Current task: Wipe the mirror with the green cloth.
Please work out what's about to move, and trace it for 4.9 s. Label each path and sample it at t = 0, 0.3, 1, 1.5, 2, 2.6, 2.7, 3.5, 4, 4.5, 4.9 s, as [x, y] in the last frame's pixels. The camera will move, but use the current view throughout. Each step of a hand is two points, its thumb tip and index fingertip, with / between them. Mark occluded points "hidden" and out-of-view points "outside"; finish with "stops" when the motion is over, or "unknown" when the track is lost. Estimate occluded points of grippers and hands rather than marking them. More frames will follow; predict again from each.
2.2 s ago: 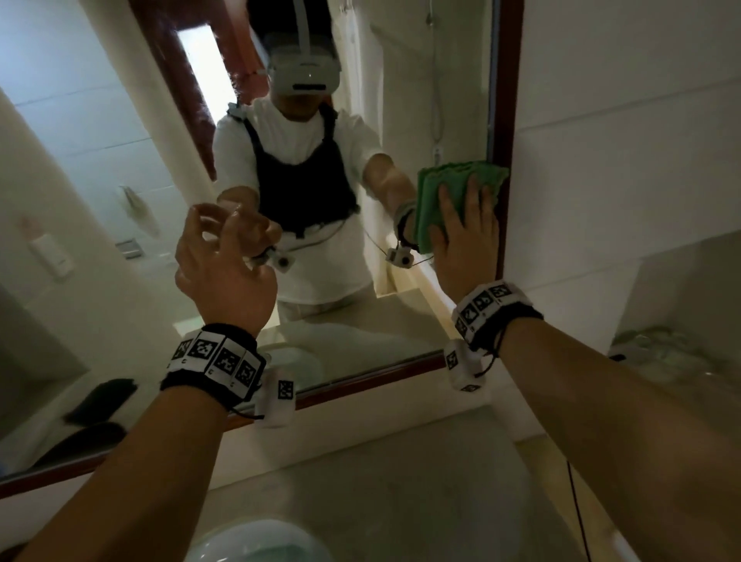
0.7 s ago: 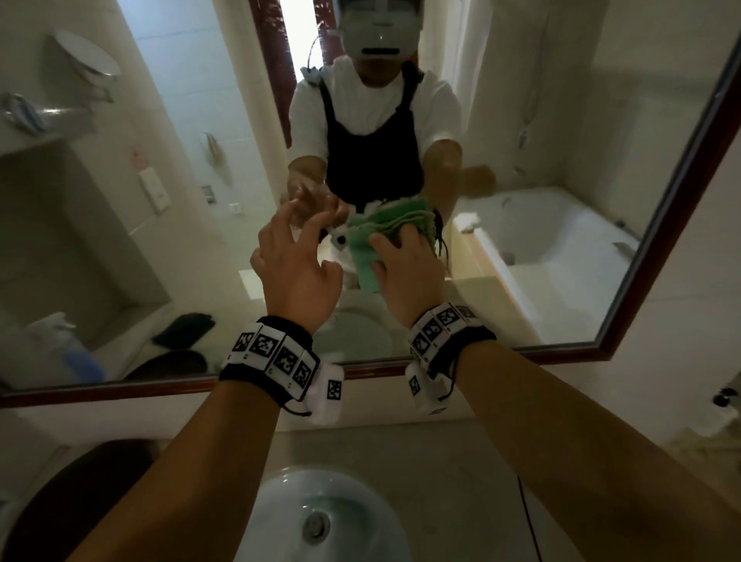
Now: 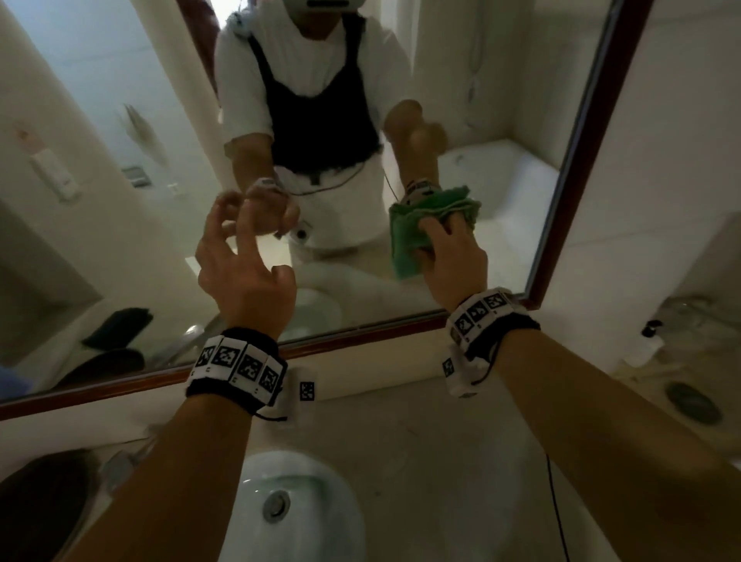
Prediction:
green cloth: [431, 232] [515, 239] [393, 276] [322, 309] [423, 296] [506, 280] [504, 279] [501, 250] [417, 227] [150, 207] [61, 148]
left hand: [278, 270]/[247, 209] [294, 265]/[250, 209] [258, 286]/[237, 229] [260, 325]/[247, 274] [298, 308]/[279, 261] [332, 300]/[302, 254] [330, 301]/[302, 254] [330, 305]/[306, 254] [253, 296]/[225, 241] outside outside
right hand: [416, 252]/[419, 227] [498, 250]/[510, 228] [379, 296]/[382, 279] [310, 331]/[311, 319] [417, 312]/[417, 300] [499, 294]/[500, 279] [495, 294]/[497, 278] [491, 265]/[496, 245] [403, 244]/[407, 223] [143, 234]/[136, 205] [50, 173]/[45, 133]

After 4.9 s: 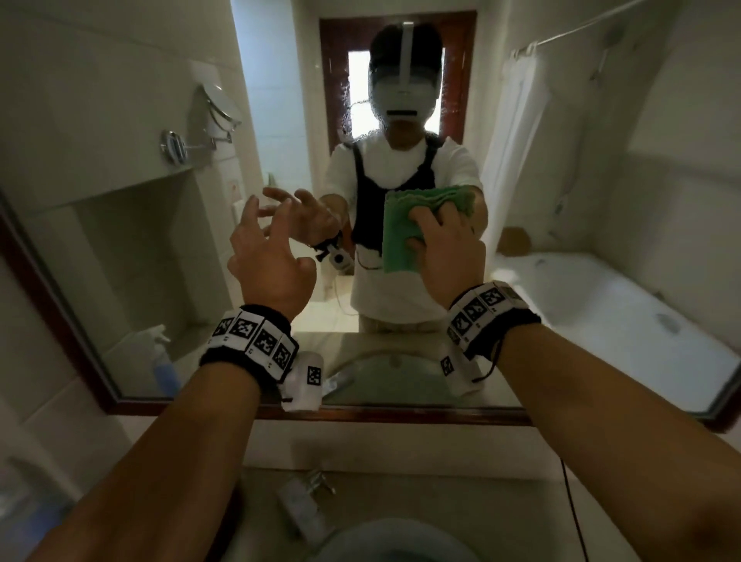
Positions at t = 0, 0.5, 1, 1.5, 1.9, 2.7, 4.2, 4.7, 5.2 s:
green cloth: [425, 227] [539, 140] [525, 109] [266, 115] [384, 68] [497, 42] [358, 8] [149, 15] [32, 66]
left hand: [300, 260]/[285, 204] [325, 226]/[307, 168] [271, 182]/[254, 122] [204, 171]/[196, 98] [216, 171]/[202, 103] [227, 170]/[202, 103] [357, 105]/[373, 35] [198, 96]/[167, 19] [68, 102]/[33, 35]
right hand: [412, 241]/[415, 216] [526, 154]/[534, 127] [491, 125]/[524, 68] [248, 140]/[245, 91] [353, 87]/[370, 24] [471, 47]/outside [375, 64]/outside [286, 95]/[279, 16] [269, 122]/[273, 35]

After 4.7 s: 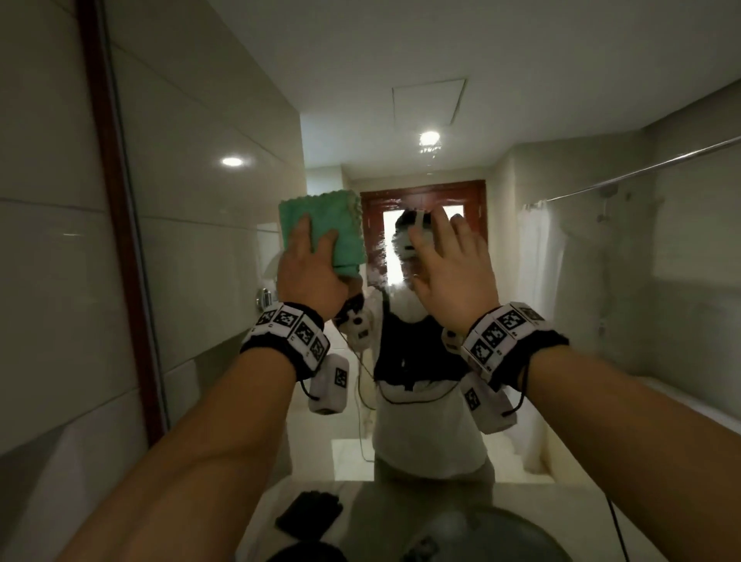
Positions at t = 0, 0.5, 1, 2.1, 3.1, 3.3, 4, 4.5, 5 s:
green cloth: [322, 233] [228, 266] [222, 263] [339, 285] [339, 255] [325, 251] [198, 285] [260, 267] [451, 232]
left hand: [346, 280]/[331, 233] [245, 287]/[235, 247] [252, 288]/[231, 261] [293, 264]/[288, 251] [355, 285]/[351, 245] [341, 280]/[337, 239] [220, 308]/[199, 273] [284, 288]/[268, 248] [472, 264]/[470, 218]
right hand: [416, 277]/[415, 229] [395, 294]/[405, 238] [395, 294]/[405, 238] [348, 262]/[349, 257] [381, 286]/[387, 233] [375, 290]/[396, 233] [373, 288]/[397, 231] [378, 294]/[397, 233] [540, 285]/[560, 233]

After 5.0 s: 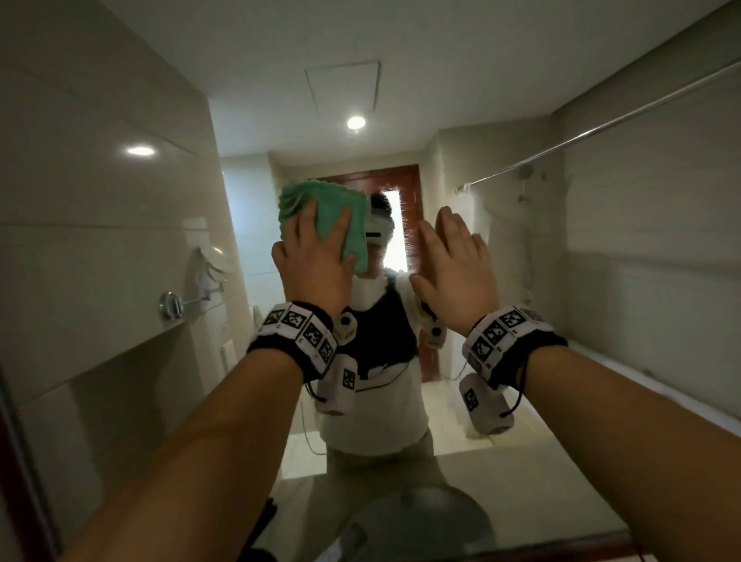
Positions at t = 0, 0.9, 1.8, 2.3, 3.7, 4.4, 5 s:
green cloth: [324, 225] [177, 293] [422, 258] [385, 265] [228, 293] [53, 339] [36, 378]
left hand: [350, 257]/[343, 209] [213, 317]/[190, 271] [343, 290]/[343, 257] [224, 320]/[206, 288] [84, 363]/[64, 324] [18, 375]/[21, 346] [66, 400]/[46, 363]
right hand: [416, 273]/[429, 221] [298, 320]/[287, 275] [406, 282]/[412, 242] [365, 288]/[373, 244] [209, 313]/[219, 267] [52, 361]/[56, 320] [64, 413]/[43, 370]

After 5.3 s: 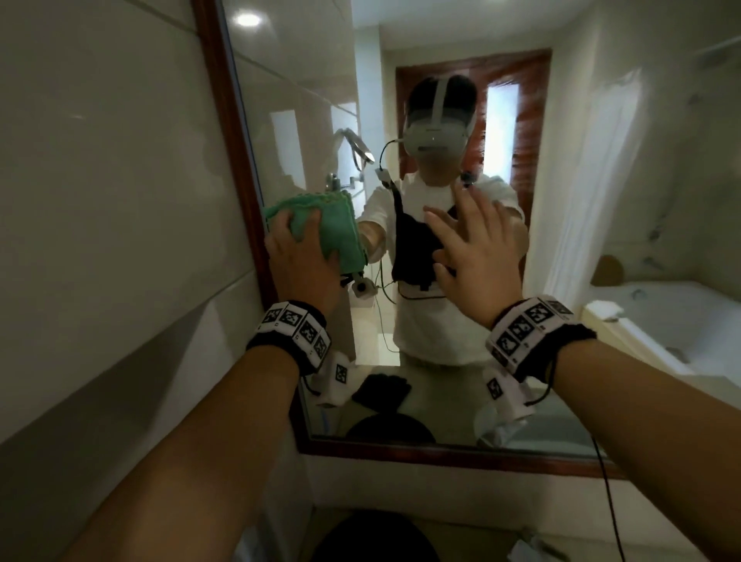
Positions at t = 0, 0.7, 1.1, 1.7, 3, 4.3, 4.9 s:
green cloth: [317, 233] [342, 230] [434, 219] [365, 230] [547, 213] [631, 214] outside
left hand: [334, 255]/[315, 216] [364, 263]/[347, 212] [455, 255]/[454, 196] [390, 266]/[369, 210] [458, 244]/[447, 195] [486, 239]/[459, 191] [570, 241]/[553, 193]
right hand: [441, 261]/[435, 210] [481, 262]/[492, 203] [513, 254]/[533, 187] [510, 254]/[532, 188] [534, 229]/[551, 169] [617, 231]/[639, 170] outside

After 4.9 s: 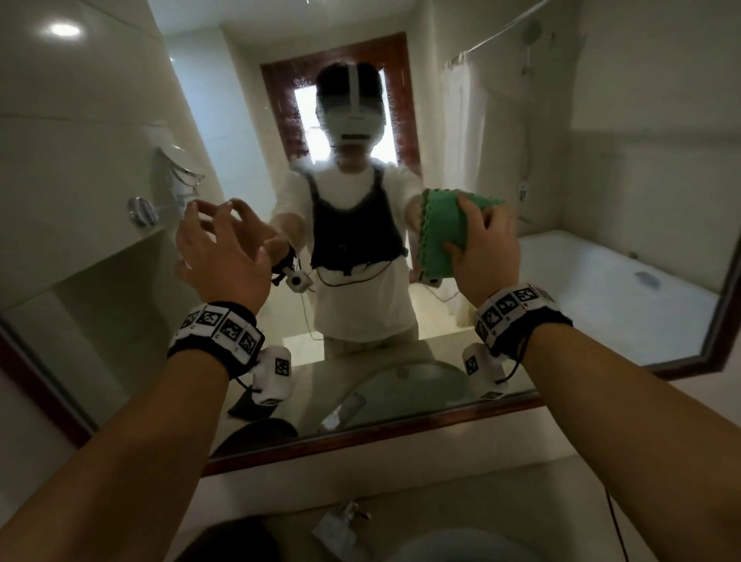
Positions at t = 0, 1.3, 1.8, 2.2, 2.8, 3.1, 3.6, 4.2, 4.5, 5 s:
green cloth: [459, 233] [261, 293] [258, 301] [136, 340] [131, 358] [196, 346] [112, 392] [139, 405] [221, 381] [243, 372]
left hand: [264, 248]/[227, 210] [259, 323]/[265, 309] [273, 319]/[263, 297] [156, 356]/[130, 336] [144, 363]/[133, 350] [216, 359]/[204, 341] [127, 402]/[109, 391] [154, 413]/[140, 400] [230, 395]/[227, 379] [213, 396]/[225, 376]
right hand: [449, 246]/[465, 200] [260, 317]/[263, 273] [286, 319]/[276, 287] [281, 329]/[279, 281] [281, 329]/[281, 280] [279, 330]/[280, 281] [256, 357]/[248, 308] [259, 349]/[253, 309] [261, 366]/[248, 328] [240, 404]/[235, 371]

